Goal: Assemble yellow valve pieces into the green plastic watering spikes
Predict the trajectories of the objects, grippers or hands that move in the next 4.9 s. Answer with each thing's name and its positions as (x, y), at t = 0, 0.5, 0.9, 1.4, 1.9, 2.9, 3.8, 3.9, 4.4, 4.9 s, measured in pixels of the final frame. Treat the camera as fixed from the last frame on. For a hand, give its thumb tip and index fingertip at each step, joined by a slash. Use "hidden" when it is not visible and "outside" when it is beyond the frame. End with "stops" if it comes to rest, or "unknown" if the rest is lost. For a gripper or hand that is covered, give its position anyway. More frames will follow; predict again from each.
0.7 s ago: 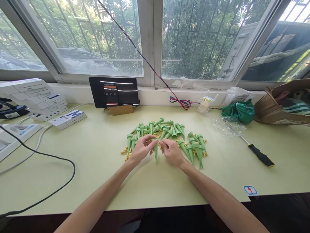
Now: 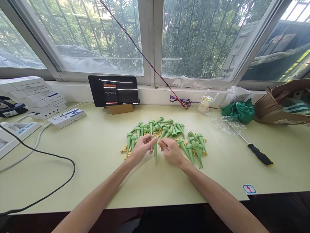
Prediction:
green plastic watering spike: (155, 150) (155, 150) (156, 150) (156, 150) (156, 150) (154, 145) (153, 155) (153, 156) stops
yellow valve body: (158, 143) (159, 143) (160, 143) (159, 143) (160, 143) (158, 140) (157, 152) (157, 152) stops
left hand: (158, 139)/(158, 141) (158, 139)/(158, 140) (159, 139)/(158, 139) (159, 139)/(158, 140) (159, 138)/(158, 141) (154, 134)/(159, 134) (159, 145)/(157, 147) (159, 146)/(157, 148) (158, 148)/(156, 151) (145, 137)/(145, 140)
right hand: (160, 141)/(163, 149) (160, 141)/(163, 150) (160, 140)/(164, 149) (161, 141)/(164, 150) (161, 141)/(164, 149) (163, 137)/(160, 144) (165, 137)/(163, 141) stops

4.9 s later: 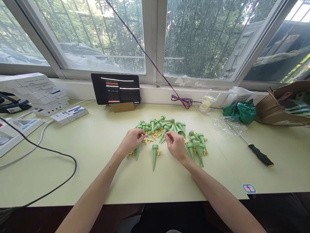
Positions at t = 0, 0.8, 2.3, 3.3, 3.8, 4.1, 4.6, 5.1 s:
green plastic watering spike: (155, 156) (155, 156) (155, 156) (155, 156) (155, 157) (154, 151) (153, 142) (153, 141)
yellow valve body: (159, 152) (159, 152) (159, 152) (159, 152) (159, 152) (159, 146) (157, 137) (158, 136)
small yellow valve screw: hidden (145, 138) (159, 138) (164, 135) stops
left hand: (146, 136)/(146, 138) (145, 139)/(146, 141) (159, 139)/(159, 138) (157, 138)/(159, 140) (158, 148)/(158, 148) (157, 142)/(158, 143) (156, 134)/(154, 134) (157, 134)/(155, 133)
right hand: (166, 135)/(165, 139) (165, 137)/(164, 140) (160, 141)/(158, 139) (164, 135)/(165, 136) (165, 134)/(166, 135) (166, 134)/(166, 135) stops

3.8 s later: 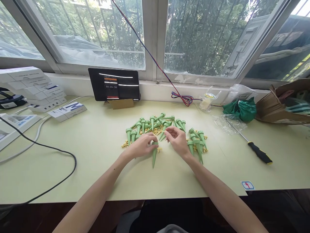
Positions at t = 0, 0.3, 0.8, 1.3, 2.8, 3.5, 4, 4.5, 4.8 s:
green plastic watering spike: (155, 154) (153, 148) (152, 139) (153, 139) (155, 139) stops
yellow valve body: (159, 150) (159, 143) (157, 134) (158, 133) (160, 134) stops
left hand: (158, 145)/(158, 146) (156, 139)/(158, 140) (155, 131)/(154, 131) (156, 132)/(154, 131) (158, 134)/(156, 131) (158, 133)/(155, 131) (158, 134)/(156, 132) (160, 137)/(157, 132) (160, 138)/(157, 132)
right hand: (165, 131)/(165, 132) (166, 131)/(165, 132) (164, 133)/(165, 135) (165, 133)/(165, 135) (163, 133)/(162, 134) (162, 134)/(160, 132) (161, 134)/(160, 135) (161, 134)/(161, 137) (162, 133)/(161, 139)

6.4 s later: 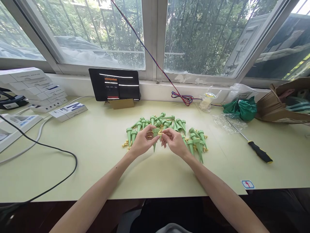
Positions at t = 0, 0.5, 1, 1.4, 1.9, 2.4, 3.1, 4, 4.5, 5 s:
right hand: (162, 134)/(162, 136) (161, 134)/(162, 135) (164, 131)/(164, 140) (162, 133)/(163, 136) (162, 133)/(162, 136) (163, 132)/(164, 141) (162, 133)/(163, 138) (163, 132)/(165, 142) (162, 134)/(163, 136) (162, 134)/(163, 135)

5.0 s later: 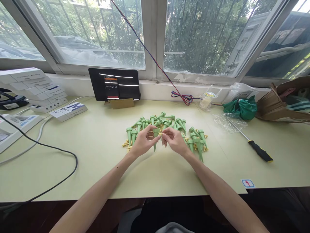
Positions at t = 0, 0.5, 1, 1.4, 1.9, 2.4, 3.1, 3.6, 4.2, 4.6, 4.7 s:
green plastic watering spike: (155, 139) (156, 140) (157, 140) (156, 140) (156, 140) (156, 141) (157, 141) (158, 144) (165, 156) stops
left hand: (161, 137)/(158, 131) (161, 137)/(158, 132) (162, 138)/(159, 132) (161, 138)/(158, 132) (161, 137)/(158, 132) (161, 138)/(159, 132) (162, 139)/(159, 132) (163, 137)/(159, 135) (160, 145)/(159, 151) (152, 131)/(154, 132) (150, 129)/(151, 131)
right hand: (162, 133)/(163, 135) (163, 132)/(163, 137) (163, 132)/(165, 140) (161, 134)/(163, 137) (162, 133)/(163, 137) (162, 133)/(164, 140) (162, 132)/(166, 141) (169, 126)/(168, 133) (160, 138)/(159, 141) (161, 139)/(160, 136) (159, 143)/(159, 139)

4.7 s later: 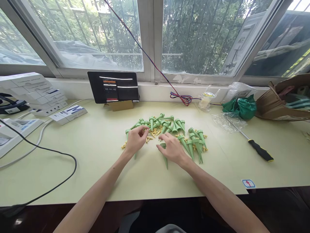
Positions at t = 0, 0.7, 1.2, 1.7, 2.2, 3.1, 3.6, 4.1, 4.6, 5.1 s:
green plastic watering spike: (165, 156) (166, 147) (172, 154) (174, 157) hidden hidden hidden hidden hidden hidden
green plastic watering spike: (136, 153) (136, 153) (136, 153) (136, 153) (136, 153) (136, 146) (149, 149) (157, 150) (158, 151) (151, 145)
left hand: (149, 130)/(150, 132) (151, 132)/(152, 134) (150, 131)/(151, 134) (151, 132)/(151, 134) (143, 129)/(143, 132) (146, 138)/(142, 140) (153, 139)/(148, 141) (157, 140)/(153, 142) (158, 142)/(156, 144) (155, 137)/(154, 136)
right hand: (158, 144)/(158, 140) (164, 145)/(161, 143) (168, 143)/(164, 140) (170, 142)/(165, 138) (160, 140)/(159, 142) (154, 145)/(156, 151) (155, 142)/(155, 136) (155, 144)/(154, 139) (155, 146)/(156, 142) (154, 147)/(155, 136)

